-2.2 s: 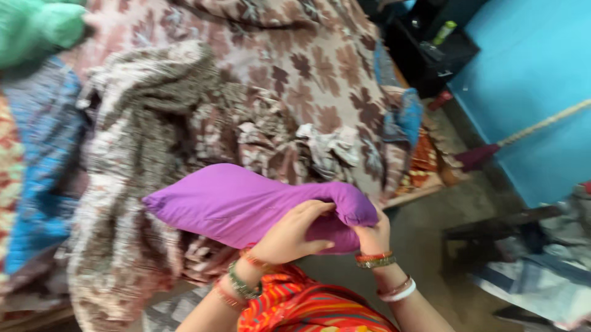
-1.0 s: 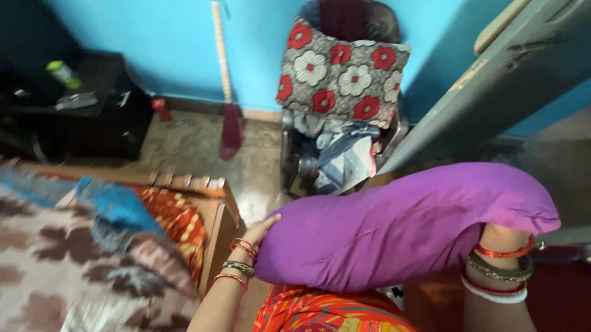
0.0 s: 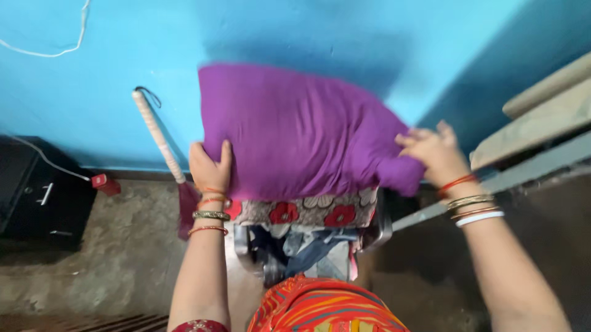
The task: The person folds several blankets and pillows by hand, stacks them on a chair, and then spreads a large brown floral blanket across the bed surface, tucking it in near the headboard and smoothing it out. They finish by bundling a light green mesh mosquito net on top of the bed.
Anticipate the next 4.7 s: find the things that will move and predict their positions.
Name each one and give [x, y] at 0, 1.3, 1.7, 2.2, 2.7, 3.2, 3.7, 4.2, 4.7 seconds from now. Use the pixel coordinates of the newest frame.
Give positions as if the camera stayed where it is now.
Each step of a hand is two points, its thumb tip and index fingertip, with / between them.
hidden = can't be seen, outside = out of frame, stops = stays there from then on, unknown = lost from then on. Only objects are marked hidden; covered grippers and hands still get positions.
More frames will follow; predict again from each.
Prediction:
purple pillow: [300, 134] [299, 160] [302, 155] [302, 155] [302, 155] hidden hidden hidden hidden
left hand: [227, 142]/[208, 145] [291, 178]/[263, 138] [288, 199]/[266, 168] outside outside outside outside outside unknown
right hand: [412, 166]/[400, 158] [320, 190]/[319, 146] [323, 188]/[327, 146] [279, 325]/[256, 302] outside outside outside outside outside

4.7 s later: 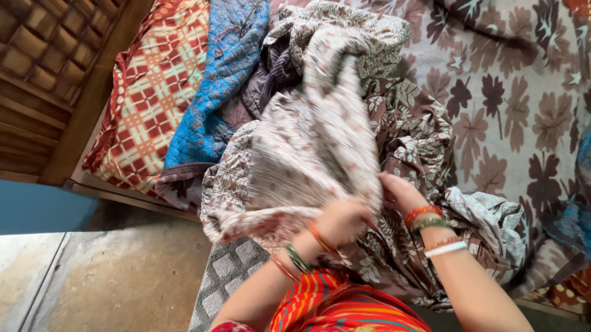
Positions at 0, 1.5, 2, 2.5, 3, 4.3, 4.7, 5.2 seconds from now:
cream and brown geometric-patterned blanket: [309, 143] [387, 272] outside outside outside outside outside outside
left hand: [359, 225]/[369, 227] outside outside outside [351, 331]/[352, 328] outside outside outside
right hand: [386, 177]/[376, 179] outside outside outside outside outside outside outside

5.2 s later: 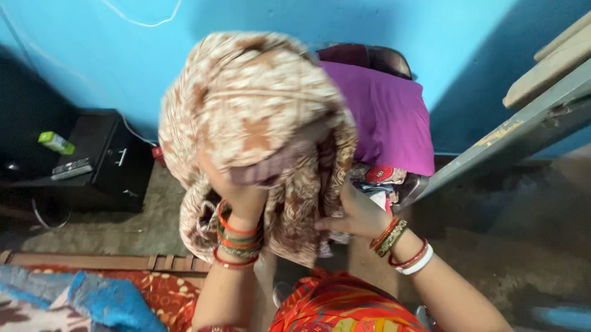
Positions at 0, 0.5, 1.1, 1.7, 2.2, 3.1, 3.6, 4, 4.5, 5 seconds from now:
cream and brown geometric-patterned blanket: [259, 138] [367, 30] [361, 57] [349, 94] hidden hidden hidden hidden hidden hidden
left hand: [260, 150]/[220, 136] [440, 49]/[459, 22] [374, 73]/[370, 38] [348, 84]/[331, 66] [334, 135]/[321, 110] outside outside outside outside outside
right hand: [317, 226]/[332, 157] [362, 88]/[357, 78] [379, 67]/[387, 32] [353, 93]/[356, 73] [372, 90]/[371, 72] outside outside outside outside outside

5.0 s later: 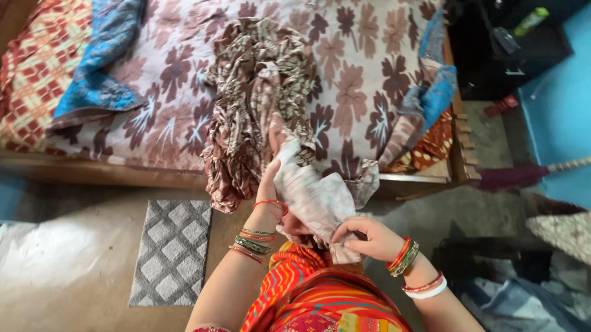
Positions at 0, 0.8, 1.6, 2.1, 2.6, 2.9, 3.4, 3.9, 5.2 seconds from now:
brown sheet with cream flowers: [268, 129] [281, 153] [296, 185] [303, 174] [341, 196] [321, 186] [449, 214] [427, 224] [428, 230]
left hand: [275, 164]/[284, 160] [336, 206]/[349, 183] [316, 174]/[312, 174] [446, 257]/[465, 180] [308, 200]/[308, 194] [365, 162]/[367, 157] [385, 230]/[396, 170] [336, 161]/[339, 153] [362, 252]/[379, 209]
right hand: [350, 243]/[339, 240] [374, 202]/[364, 196] [577, 217]/[559, 223] [410, 202]/[410, 187] [573, 200]/outside [446, 226]/[476, 175] [478, 220]/[465, 203] [562, 231]/[587, 227] [491, 220]/[492, 196]

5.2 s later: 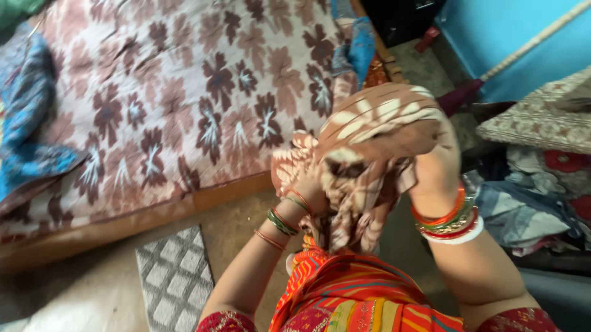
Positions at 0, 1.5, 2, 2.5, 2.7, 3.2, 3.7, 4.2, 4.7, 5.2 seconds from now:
brown sheet with cream flowers: [365, 161] outside outside [493, 178] stops
large brown floral blanket with blue underside: [185, 83] [185, 83] [185, 83] [185, 83] [185, 83] [185, 83] [185, 83] [262, 36] [327, 28] [356, 1]
left hand: [336, 210]/[336, 166] [565, 142]/[573, 144] [574, 119]/[577, 117] [558, 110]/[559, 105] [499, 109]/[499, 104] [332, 122]/[331, 118] [316, 113]/[314, 110] [352, 110]/[345, 110] [399, 111]/[384, 112] [438, 81]/[420, 64]
right hand: [403, 130]/[398, 111] outside outside outside [537, 100]/[534, 94] [431, 80]/[432, 76] [373, 68]/[370, 63] [346, 90]/[343, 90] [411, 111]/[403, 108] [446, 72]/[440, 72]

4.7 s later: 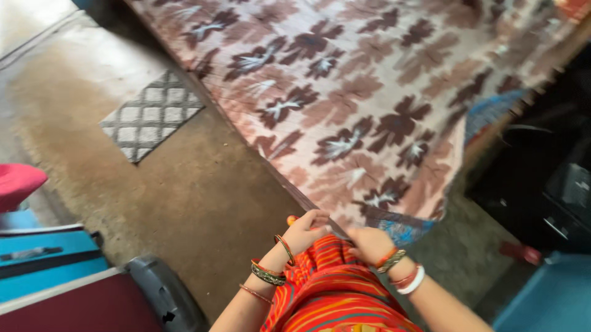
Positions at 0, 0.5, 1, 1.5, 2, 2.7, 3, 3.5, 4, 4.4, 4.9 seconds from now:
large brown floral blanket with blue underside: [342, 88] [369, 92] [395, 92] [416, 56] [398, 106] [392, 109] [388, 118] [337, 58] stops
left hand: [329, 229]/[329, 215] [369, 257]/[379, 226] [374, 250]/[379, 238] [323, 190]/[331, 178] [337, 272]/[344, 265] [345, 277]/[350, 273] [354, 280]/[348, 258] [356, 265]/[348, 252] [382, 214]/[378, 194] [420, 181]/[423, 156] [523, 130]/[521, 106]
right hand: [351, 247]/[352, 237] [375, 261]/[368, 251] [438, 222]/[432, 197] [549, 107]/[529, 96] [467, 212]/[447, 209] [459, 216]/[441, 214] [446, 218]/[438, 218] [458, 234]/[446, 235] [466, 206]/[459, 196] [529, 198]/[533, 178] outside

